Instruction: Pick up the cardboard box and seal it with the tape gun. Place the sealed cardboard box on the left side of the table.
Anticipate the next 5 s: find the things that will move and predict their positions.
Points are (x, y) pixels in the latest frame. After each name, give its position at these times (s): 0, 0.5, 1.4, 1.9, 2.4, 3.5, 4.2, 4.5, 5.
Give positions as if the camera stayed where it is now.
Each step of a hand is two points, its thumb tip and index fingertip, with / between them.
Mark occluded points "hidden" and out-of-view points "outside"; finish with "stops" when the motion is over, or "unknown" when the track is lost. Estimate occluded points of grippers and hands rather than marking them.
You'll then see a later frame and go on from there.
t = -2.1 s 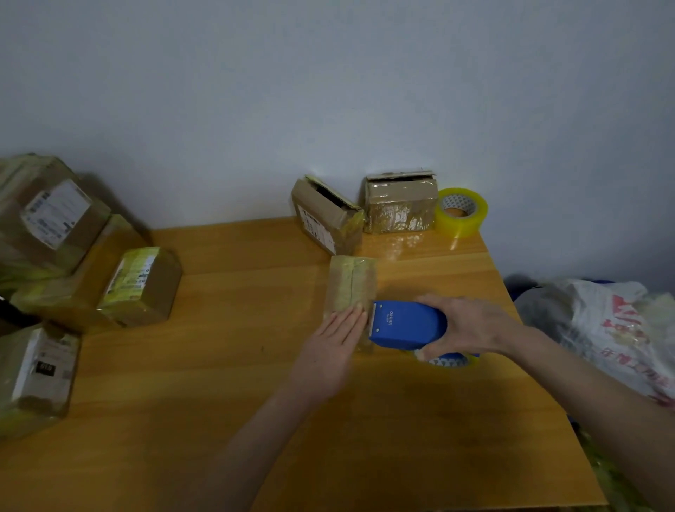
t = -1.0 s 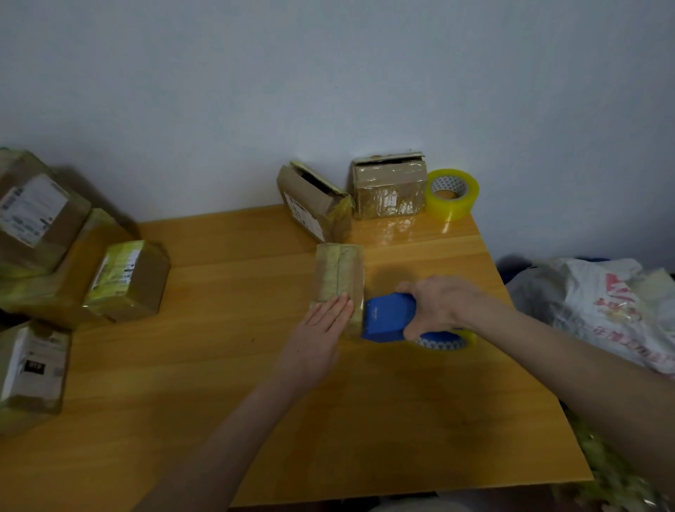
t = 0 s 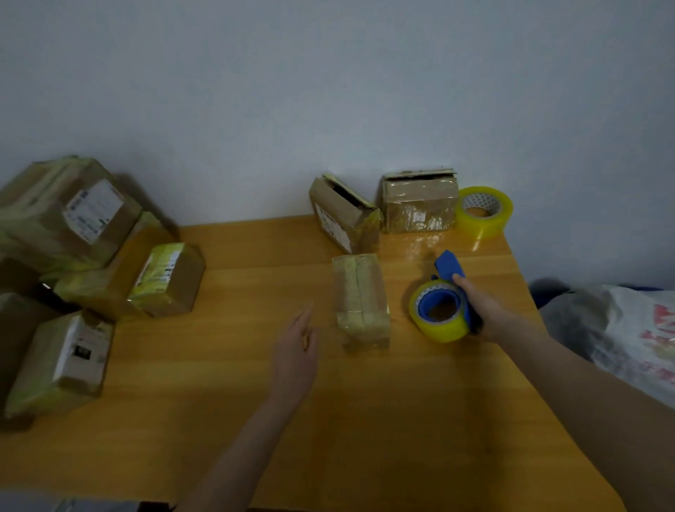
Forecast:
small taped cardboard box: (361, 299) (358, 298) (359, 295) (359, 291) (359, 292) (212, 219) (205, 231) stops
long cardboard box with white label: (345, 214) (345, 214) (345, 214) (345, 214) (345, 214) (345, 214) (336, 217) (350, 217) (368, 278)
left hand: (314, 326)/(310, 300) (356, 310)/(344, 306) (347, 330)/(339, 309) (350, 326)/(346, 286) (337, 300)/(337, 296) (186, 230)/(183, 216) (258, 224)/(260, 209) (314, 235)/(308, 219) (346, 254)/(310, 234)
right hand: (446, 277)/(445, 302) (361, 310)/(378, 307) (376, 323)/(383, 292) (367, 320)/(367, 282) (374, 295)/(373, 273) (221, 237)/(231, 227) (310, 200)/(334, 172) (357, 208)/(374, 204) (403, 260)/(402, 267)

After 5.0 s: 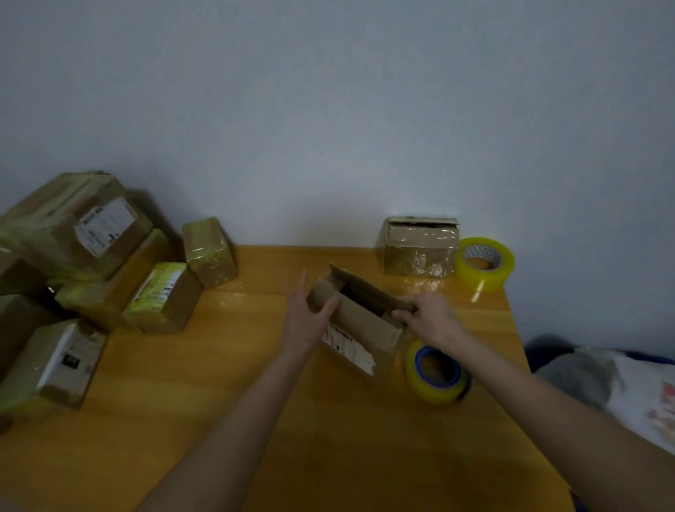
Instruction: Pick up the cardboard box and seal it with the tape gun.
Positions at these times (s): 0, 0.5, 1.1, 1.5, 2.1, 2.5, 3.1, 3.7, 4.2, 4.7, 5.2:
blue tape gun with tape roll: (439, 369) (439, 369) (439, 369) (439, 363) (450, 338) (383, 312) (378, 328) (392, 335) (380, 338) (378, 338) (437, 349)
long cardboard box with white label: (358, 322) (356, 371) (354, 372) (357, 371) (355, 370) (356, 374) (351, 381) (351, 381) (351, 381) (353, 378) (358, 374)
left hand: (338, 296)/(305, 271) (312, 354)/(309, 362) (342, 379)/(325, 333) (335, 383)/(330, 335) (330, 380)/(330, 335) (330, 376)/(328, 333) (324, 324)/(326, 341) (275, 339)/(273, 351) (305, 347)/(305, 349) (326, 366)/(325, 325) (316, 364)/(321, 324)
right hand: (394, 308)/(392, 315) (387, 359)/(400, 329) (394, 352)/(401, 326) (414, 329)/(419, 332) (456, 351)/(463, 353) (382, 327)/(379, 285) (378, 349)/(375, 306) (385, 352)/(377, 300) (366, 350)/(366, 303) (358, 350)/(364, 304) (439, 366)/(426, 315)

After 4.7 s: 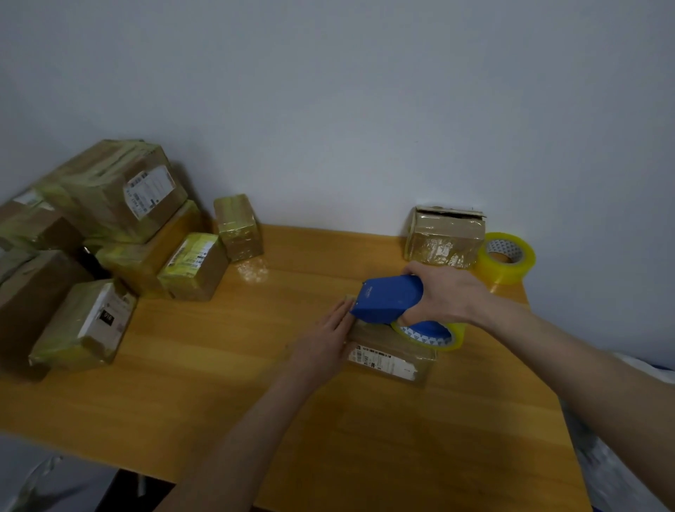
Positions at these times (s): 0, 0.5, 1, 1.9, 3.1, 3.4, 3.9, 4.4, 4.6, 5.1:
blue tape gun with tape roll: (411, 310) (471, 324) (485, 342) (508, 365) (513, 323) (477, 332) (469, 341) (471, 329) (471, 329) (470, 338)
long cardboard box with white label: (388, 344) (392, 341) (392, 339) (397, 337) (398, 337) (396, 338) (380, 331) (379, 328) (384, 323) (396, 317)
left hand: (356, 336)/(357, 297) (345, 334)/(353, 297) (400, 350)/(403, 308) (396, 352)/(406, 311) (445, 328)/(419, 313) (416, 370)/(432, 332) (397, 390)/(404, 321) (381, 378)/(379, 322) (380, 373)/(383, 316) (382, 362)/(387, 310)
right hand: (394, 319)/(400, 279) (470, 338)/(459, 292) (487, 363)/(471, 315) (504, 385)/(484, 334) (483, 312)/(493, 297) (464, 313)/(473, 324) (438, 299)/(454, 282) (364, 292)/(367, 279) (396, 282)/(404, 267) (479, 348)/(495, 356)

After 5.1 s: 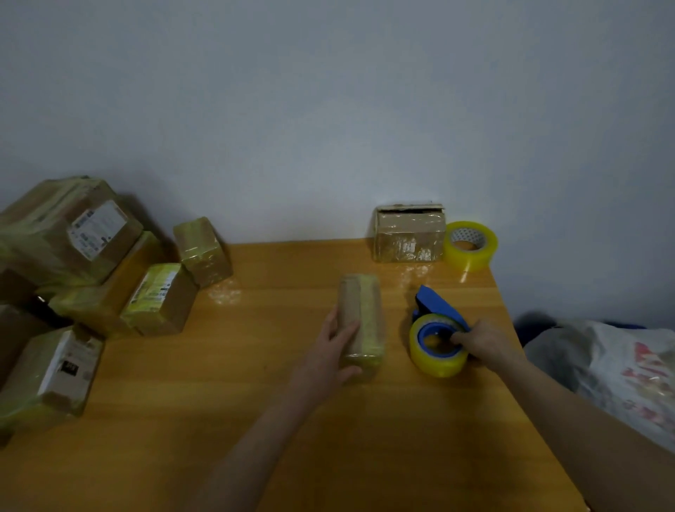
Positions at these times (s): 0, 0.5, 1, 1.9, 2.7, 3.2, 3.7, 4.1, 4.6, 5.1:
blue tape gun with tape roll: (440, 334) (439, 297) (416, 314) (474, 360) (423, 363) (417, 360) (463, 372) (431, 370) (434, 347) (417, 326)
left hand: (359, 370)/(357, 317) (362, 298)/(353, 284) (352, 288)/(355, 300) (317, 340)/(319, 360) (318, 355)/(320, 352) (339, 370)/(352, 329) (343, 373)/(363, 331) (348, 375)/(366, 332) (349, 375)/(366, 334) (359, 376)/(366, 334)
right hand: (454, 340)/(468, 346) (443, 307)/(445, 300) (420, 327)/(420, 289) (463, 378)/(453, 325) (420, 382)/(410, 337) (407, 379)/(403, 331) (460, 392)/(443, 341) (419, 384)/(410, 347) (412, 352)/(418, 324) (418, 306)/(414, 327)

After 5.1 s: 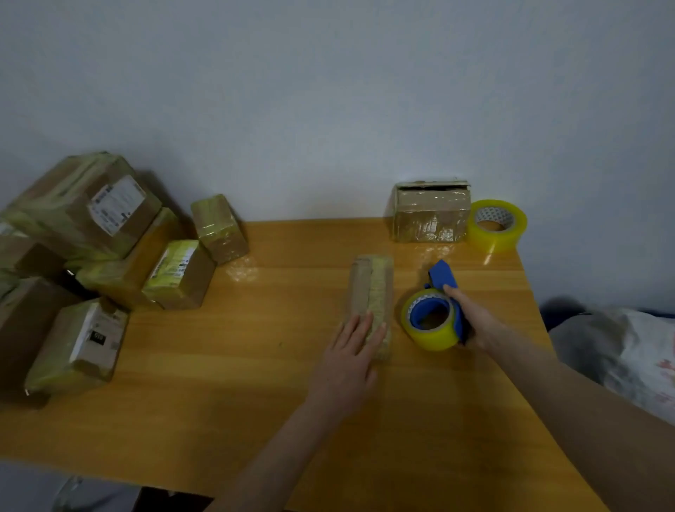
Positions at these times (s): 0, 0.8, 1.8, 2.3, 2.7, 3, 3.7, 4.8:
blue tape gun with tape roll: (436, 309) (445, 312) (445, 312) (445, 312) (445, 312) (445, 312) (441, 312) (437, 285)
left hand: (373, 357)/(382, 316) (358, 330)/(341, 308) (361, 332)/(352, 312) (376, 330)/(333, 282) (340, 304)/(364, 257) (370, 316)/(358, 283) (364, 336)/(363, 289) (373, 339)/(368, 289)
right hand: (437, 288)/(433, 310) (378, 326)/(379, 330) (378, 331)/(393, 309) (361, 368)/(354, 345) (373, 332)/(384, 268) (388, 296)/(395, 295) (449, 311)/(462, 326) (440, 302)/(433, 263)

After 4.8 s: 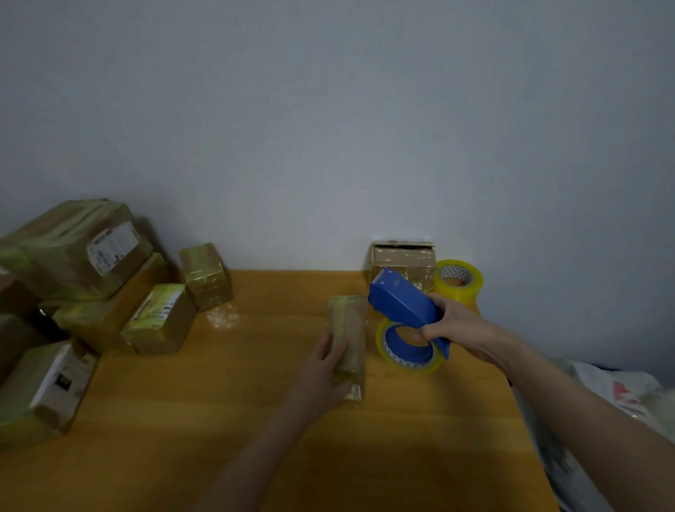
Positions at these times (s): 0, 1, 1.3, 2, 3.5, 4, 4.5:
blue tape gun with tape roll: (409, 322) (396, 346) (386, 348) (412, 354) (417, 380) (439, 382) (414, 374)
left hand: (353, 380)/(349, 332) (337, 311)/(349, 332) (333, 330)/(337, 338) (274, 362)/(280, 369) (343, 385)/(351, 348) (345, 387)/(355, 345) (343, 388)/(359, 350)
right hand: (412, 342)/(405, 309) (404, 369)/(389, 327) (394, 369)/(382, 324) (426, 374)/(403, 332) (428, 409)/(410, 361) (446, 413)/(431, 372) (411, 396)/(403, 372)

